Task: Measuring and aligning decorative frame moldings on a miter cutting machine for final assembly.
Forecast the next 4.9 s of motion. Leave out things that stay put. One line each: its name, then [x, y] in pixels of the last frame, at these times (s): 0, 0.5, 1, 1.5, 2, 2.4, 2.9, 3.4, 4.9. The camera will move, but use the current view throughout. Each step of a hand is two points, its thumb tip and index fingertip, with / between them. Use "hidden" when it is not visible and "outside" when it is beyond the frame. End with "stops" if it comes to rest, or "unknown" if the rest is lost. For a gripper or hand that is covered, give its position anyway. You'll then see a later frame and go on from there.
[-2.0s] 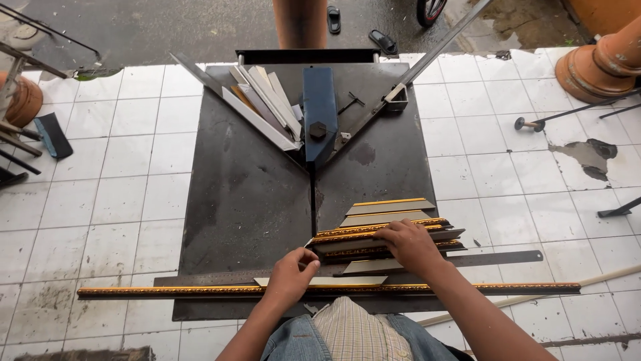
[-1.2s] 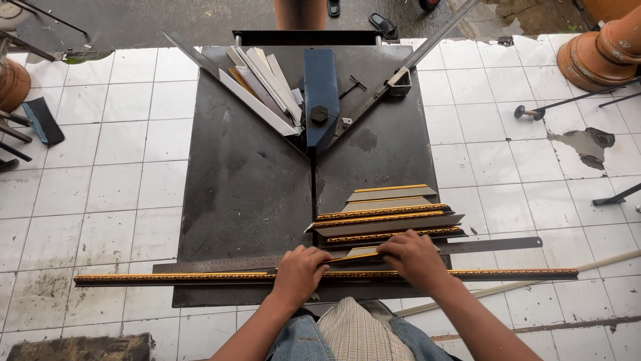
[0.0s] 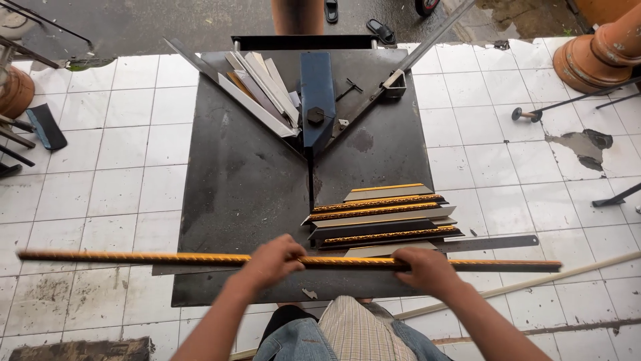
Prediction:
long black and gold molding strip: [295, 262] [236, 176] [204, 145] [229, 101] [218, 78] [214, 73] [215, 73] [216, 72] [210, 96]
left hand: [305, 267]/[306, 261] [232, 198]/[222, 192] [278, 203]/[272, 192] [275, 152]/[259, 143] [286, 160]/[279, 139] [278, 153]/[267, 128] [280, 159]/[274, 134] [278, 159]/[276, 133] [271, 183]/[272, 164]
right hand: [399, 274]/[396, 263] [352, 238]/[364, 240] [295, 215]/[291, 197] [311, 180]/[311, 173] [344, 151]/[344, 145] [344, 153]/[363, 128] [346, 156]/[368, 131] [343, 150]/[366, 125] [334, 157]/[339, 160]

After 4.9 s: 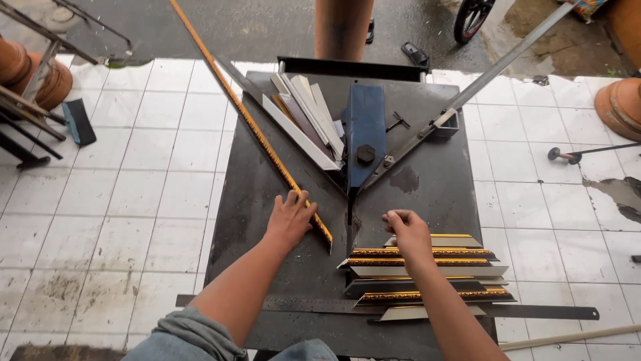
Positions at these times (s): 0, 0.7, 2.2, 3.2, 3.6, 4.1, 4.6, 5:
long black and gold molding strip: [256, 130] [302, 219] [330, 248] [338, 65] [521, 221] [470, 312] [430, 329] [439, 336]
left hand: [309, 227]/[311, 207] [433, 241]/[415, 235] [484, 240]/[478, 245] [357, 225]/[346, 221] [360, 278]/[334, 254] [246, 247]/[274, 243] [216, 272]/[258, 281] [233, 277]/[271, 286]
right hand: [388, 215]/[389, 217] [477, 229]/[469, 251] [519, 208]/[497, 219] [322, 210]/[327, 187] [477, 210]/[483, 211] [460, 287]/[455, 284] [427, 315]/[406, 321] [407, 345]/[402, 339]

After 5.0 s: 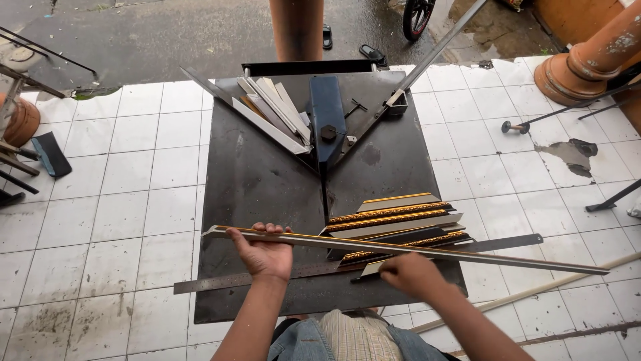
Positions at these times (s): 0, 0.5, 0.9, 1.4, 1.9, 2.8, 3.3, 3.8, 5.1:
long black and gold molding strip: [401, 249] [420, 252] [424, 252] [408, 251] [397, 245] [412, 246] [401, 243] [380, 239] [364, 239]
short mitered molding piece: [401, 263] [402, 265] [397, 251] [329, 194] [312, 216] [308, 218] [305, 207] [313, 197] [305, 199]
black pencil: [366, 278] [366, 278] [366, 278] [366, 278] [366, 278] [363, 270] [386, 241] [357, 221] [341, 220]
left hand: [226, 230]/[260, 232] [260, 226]/[287, 228] [254, 224]/[282, 223] [249, 216]/[270, 210] [273, 207]/[275, 202] [271, 210]/[278, 208] [262, 196]/[271, 193] [266, 191]/[270, 182] [248, 199]/[260, 190]
right hand: [383, 273]/[379, 272] [384, 274]/[374, 264] [375, 263]/[376, 258] [366, 208]/[369, 201] [347, 227]/[344, 215] [369, 274]/[370, 266] [368, 235]/[370, 238] [341, 221]/[341, 212] [331, 222]/[331, 222]

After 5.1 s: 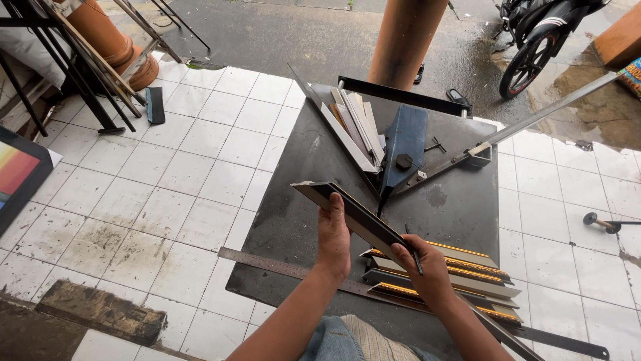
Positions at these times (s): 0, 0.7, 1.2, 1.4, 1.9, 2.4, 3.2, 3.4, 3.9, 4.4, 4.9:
long black and gold molding strip: [426, 276] [422, 274] [423, 276] [423, 276] [423, 276] [422, 277] [415, 274] [417, 273] [415, 276] [413, 279] [416, 284]
short mitered molding piece: [363, 217] [360, 215] [360, 216] [360, 216] [361, 216] [359, 216] [347, 210] [351, 212] [352, 213] [349, 215] [347, 219]
black pencil: [414, 249] [411, 247] [410, 248] [410, 248] [411, 248] [415, 235] [329, 182] [344, 181] [376, 206] [370, 207] [330, 191]
right hand: [395, 247]/[393, 247] [394, 244]/[390, 247] [395, 245]/[389, 244] [395, 246]/[389, 244] [397, 246]/[390, 242] [396, 233]/[395, 222] [316, 192]/[307, 175] [318, 188]/[324, 185] [356, 199]/[355, 198] [352, 199]/[347, 199] [315, 191]/[307, 184]

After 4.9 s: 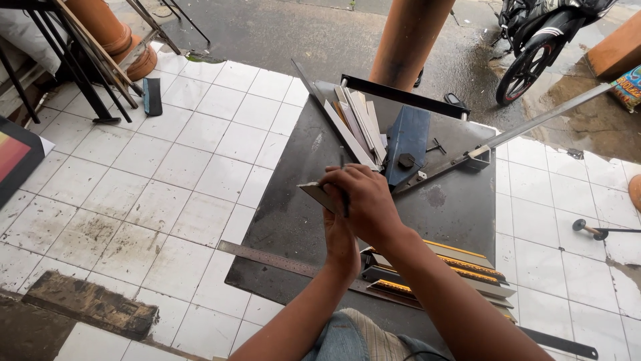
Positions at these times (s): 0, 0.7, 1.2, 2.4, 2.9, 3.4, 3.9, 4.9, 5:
long black and gold molding strip: [423, 281] [451, 289] [461, 288] [467, 290] [465, 288] [465, 290] stops
short mitered molding piece: [356, 215] [363, 204] [383, 196] [388, 203] [387, 202] [385, 201] [383, 204] [379, 206] [376, 207]
black pencil: [344, 186] [440, 235] [432, 231] [424, 230] stops
left hand: [340, 190]/[343, 186] [320, 190]/[325, 190] [320, 170]/[327, 172] [317, 172]/[323, 177] [317, 171]/[323, 178] [316, 172]/[322, 179] stops
right hand: [326, 186]/[318, 179] [427, 236]/[422, 223] [412, 231]/[407, 230] [404, 231]/[400, 234] stops

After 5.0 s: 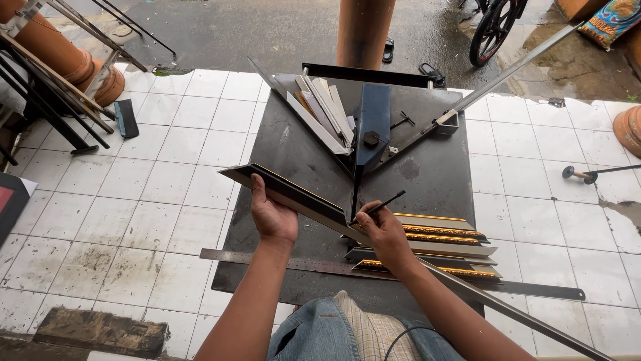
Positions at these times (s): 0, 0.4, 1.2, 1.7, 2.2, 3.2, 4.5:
long black and gold molding strip: [416, 261] [414, 261] [410, 267] [425, 278] [398, 268] [404, 114] [369, 246]
short mitered molding piece: [291, 193] [289, 193] [350, 203] [406, 230] [420, 226] stops
black pencil: [379, 207] [376, 208] [394, 228] [436, 243] [398, 262] [480, 35] [411, 295]
left hand: [254, 171]/[264, 173] [251, 171]/[261, 174] [245, 198]/[266, 206] [244, 221]/[261, 225] [237, 191]/[255, 194] [401, 117]/[402, 156] [358, 257]/[366, 235]
right hand: [359, 212]/[357, 215] [357, 214]/[355, 216] [379, 215]/[374, 204] [427, 243]/[426, 235] [377, 258]/[375, 257] outside [419, 301]/[420, 293]

